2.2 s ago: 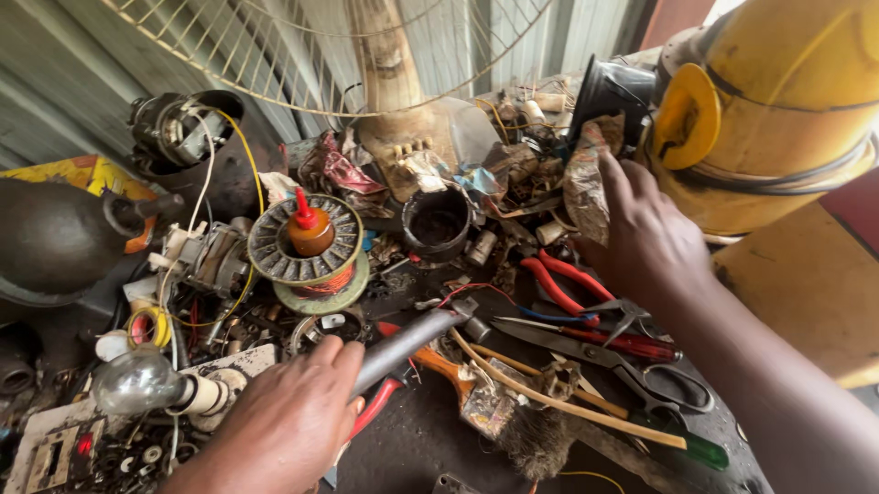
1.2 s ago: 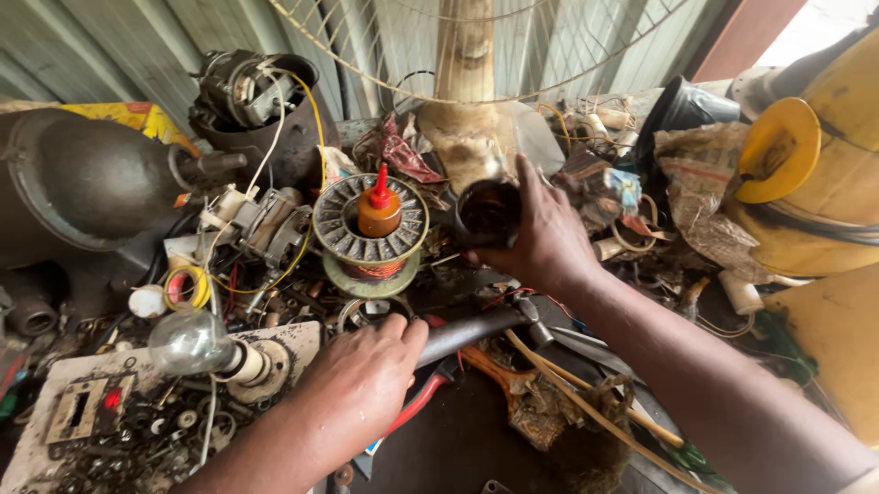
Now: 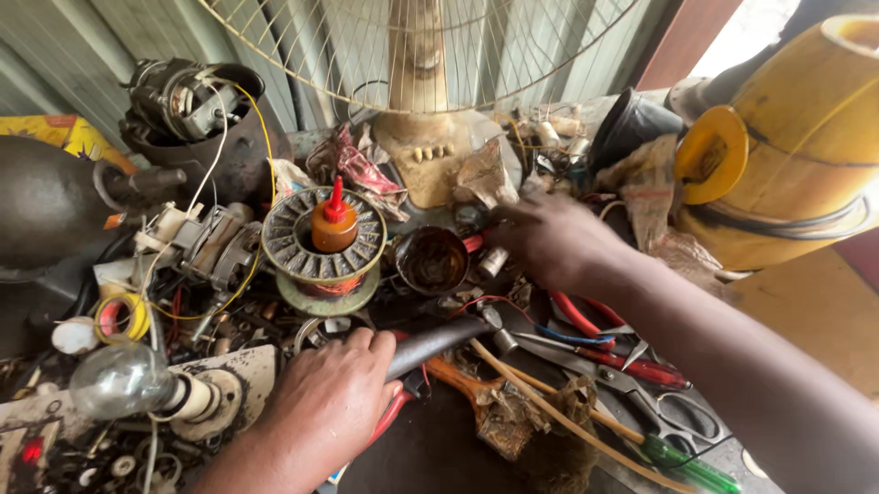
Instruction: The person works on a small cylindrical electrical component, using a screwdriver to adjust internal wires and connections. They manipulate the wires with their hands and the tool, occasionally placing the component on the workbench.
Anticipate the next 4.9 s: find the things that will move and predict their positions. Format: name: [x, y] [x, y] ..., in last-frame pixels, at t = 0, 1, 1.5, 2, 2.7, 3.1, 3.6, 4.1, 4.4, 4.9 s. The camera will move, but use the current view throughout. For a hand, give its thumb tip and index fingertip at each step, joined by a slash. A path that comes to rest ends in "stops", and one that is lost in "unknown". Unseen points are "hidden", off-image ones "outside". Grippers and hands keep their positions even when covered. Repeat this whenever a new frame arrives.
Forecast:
small hammer with dark metal handle: [430, 344] [436, 347] [436, 341] [400, 341] [527, 186] [515, 198] [485, 245] stops
bunch of crumpled greasy paper scraps: [497, 181] [594, 267] [594, 267] [606, 247] [616, 264] [568, 250] [550, 258] [540, 334] stops
red-handled long-nose pliers: [593, 321] [593, 321] [593, 321] [593, 321] [593, 321] [593, 321] [556, 333] [543, 374] stops
left hand: [397, 392]/[381, 360] [402, 395]/[386, 362] [406, 384]/[392, 344] [384, 376]/[380, 320] [535, 214]/[509, 192] [534, 240]/[523, 223] [543, 328]/[540, 312] [558, 248]/[575, 241] [525, 409]/[540, 334] outside
right hand: [521, 254]/[505, 242] [575, 174]/[589, 168] [613, 251]/[630, 201] [512, 287]/[488, 256] [612, 351]/[587, 297] [657, 233]/[637, 208] [643, 290]/[629, 275] [615, 292]/[600, 280] [612, 298]/[586, 280] outside

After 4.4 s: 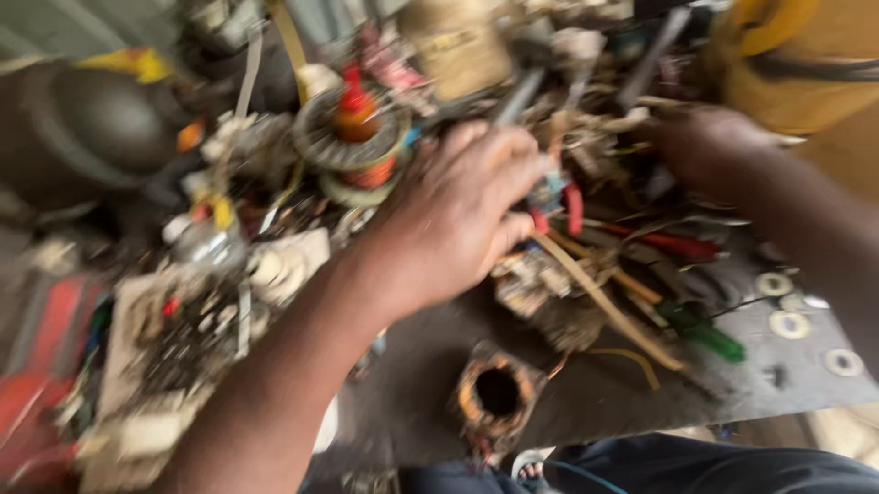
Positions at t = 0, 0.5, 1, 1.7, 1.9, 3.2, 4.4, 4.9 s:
motor stator with copper windings and lead wires: [496, 392] [496, 392] [496, 392] [496, 392] [496, 392] [498, 441] outside outside
small red and yellow screwdriver: hidden hidden outside [659, 490] outside outside outside outside
left hand: [521, 225]/[537, 159] outside outside outside/[546, 471] outside [472, 477]/[502, 380] outside outside
right hand: [663, 152]/[638, 136] outside outside outside/[673, 481] outside outside/[528, 456] outside outside

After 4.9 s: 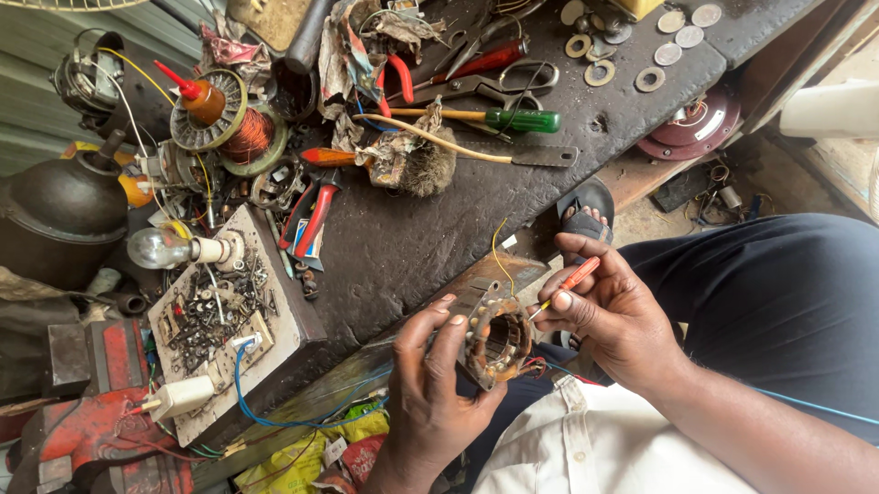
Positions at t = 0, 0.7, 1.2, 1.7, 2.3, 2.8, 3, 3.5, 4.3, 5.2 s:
motor stator with copper windings and lead wires: [499, 342] [483, 341] [468, 332] [465, 329] [471, 332] [470, 331] [469, 329] stops
small red and yellow screwdriver: [566, 287] [550, 285] [577, 297] [542, 321] [535, 319] [538, 319] [538, 321] [536, 330] [531, 336] [546, 321]
left hand: [505, 373]/[460, 319] [497, 365]/[475, 322] [477, 363]/[471, 321] [469, 363]/[469, 322] [471, 368]/[467, 321] [468, 364]/[461, 315] [469, 360]/[457, 314] [471, 363]/[459, 319] [470, 367]/[471, 343] [470, 373]/[446, 312]
right hand: [564, 297]/[560, 242] [550, 288]/[539, 250] [562, 313]/[545, 274] [516, 346]/[510, 305] [515, 346]/[503, 308] [514, 340]/[504, 309] [516, 342]/[504, 313] [513, 363]/[500, 324] [511, 373]/[495, 341] [516, 342]/[511, 331]

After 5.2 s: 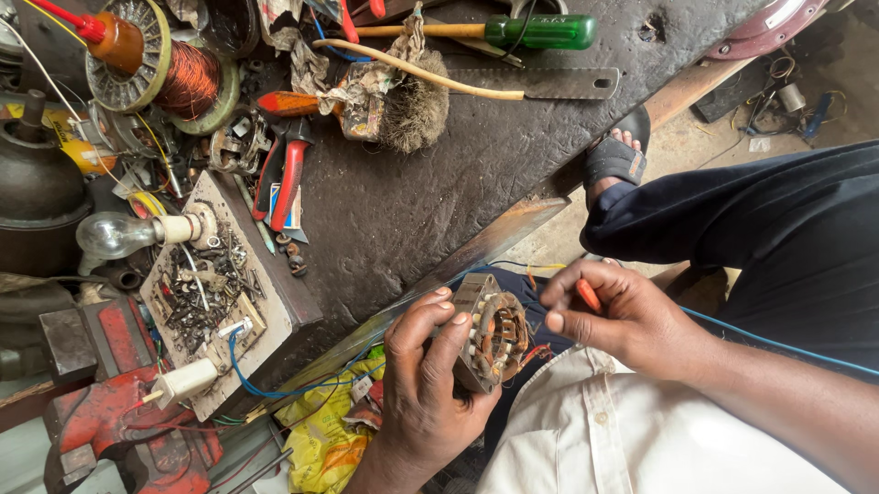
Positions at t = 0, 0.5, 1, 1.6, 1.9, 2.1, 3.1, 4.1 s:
motor stator with copper windings and lead wires: [490, 333] [499, 336] [498, 337] [499, 346] [498, 354] [508, 364] [517, 360] [510, 357]
small red and yellow screwdriver: [586, 295] [584, 302] [582, 299] [609, 253] [658, 250] [625, 237] [570, 281] [574, 321]
left hand: [498, 365]/[464, 316] [500, 367]/[469, 308] [506, 386]/[462, 288] [497, 400]/[470, 290] [484, 417]/[482, 296] [489, 424]/[487, 301] [501, 416]/[492, 299] [509, 413]/[485, 297]
right hand: [550, 321]/[544, 307] [546, 326]/[543, 329] [548, 325]/[547, 331] [590, 272]/[571, 261] [691, 186]/[634, 219] [656, 210]/[614, 214] [573, 300]/[565, 276] [564, 340]/[565, 323]

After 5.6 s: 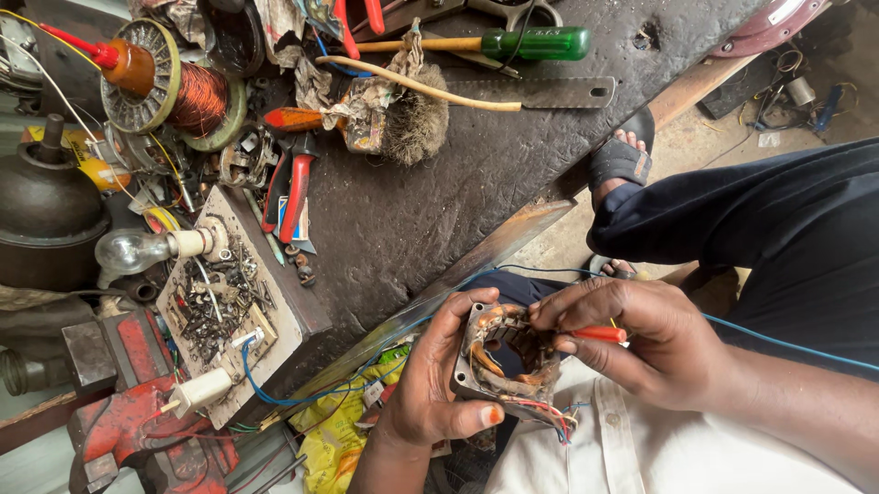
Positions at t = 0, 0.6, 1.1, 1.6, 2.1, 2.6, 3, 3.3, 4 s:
motor stator with copper windings and lead wires: [508, 357] [481, 364] [488, 389] [495, 400] [500, 408] [504, 387] [519, 373] [517, 368] [516, 366]
small red and yellow screwdriver: [584, 332] [574, 301] [510, 287] [499, 296] [508, 312] [614, 337] [597, 392] [592, 386] [581, 383]
left hand: [486, 408]/[494, 292] [431, 404]/[500, 301] [422, 418]/[504, 302] [427, 429]/[499, 296] [435, 438]/[513, 311] [470, 440]/[501, 301] [494, 431]/[509, 302] [498, 430]/[514, 298] [506, 423]/[517, 299]
right hand: [569, 349]/[571, 334] [568, 324]/[566, 306] [519, 314]/[482, 233] [506, 329]/[467, 253] [515, 340]/[468, 269] [602, 361]/[603, 334] [577, 397]/[595, 384] [576, 398]/[591, 385] [562, 397]/[569, 386]

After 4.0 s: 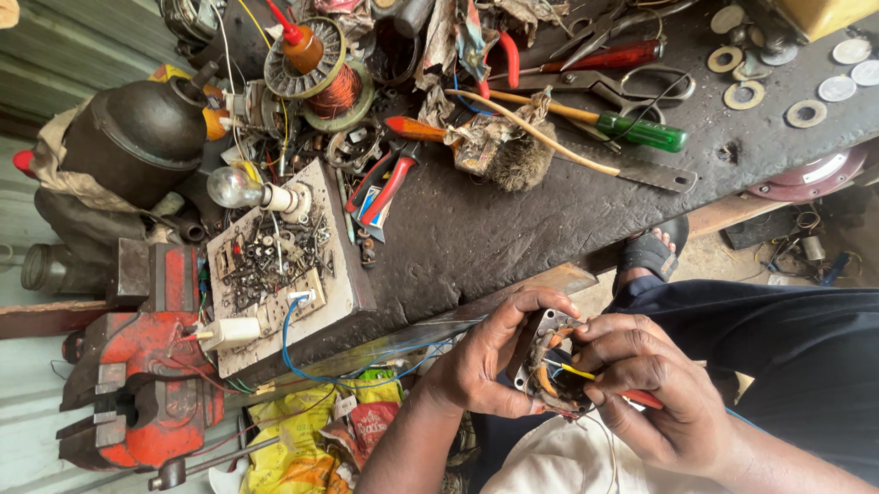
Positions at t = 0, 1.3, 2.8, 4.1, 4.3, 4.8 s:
motor stator with copper windings and lead wires: [552, 362] [547, 363] [567, 358] [574, 341] [572, 343] [565, 345]
small red and yellow screwdriver: [611, 386] [597, 381] [664, 359] [630, 362] [625, 360] [616, 355]
left hand: [531, 409]/[566, 307] [526, 405]/[558, 308] [539, 392]/[555, 340] [547, 383]/[575, 341] [542, 388]/[573, 340] [539, 395]/[573, 336]
right hand: [589, 396]/[602, 384] [580, 396]/[585, 383] [670, 362]/[650, 355] [595, 377]/[589, 381] [594, 375]/[583, 377] [587, 373]/[575, 371]

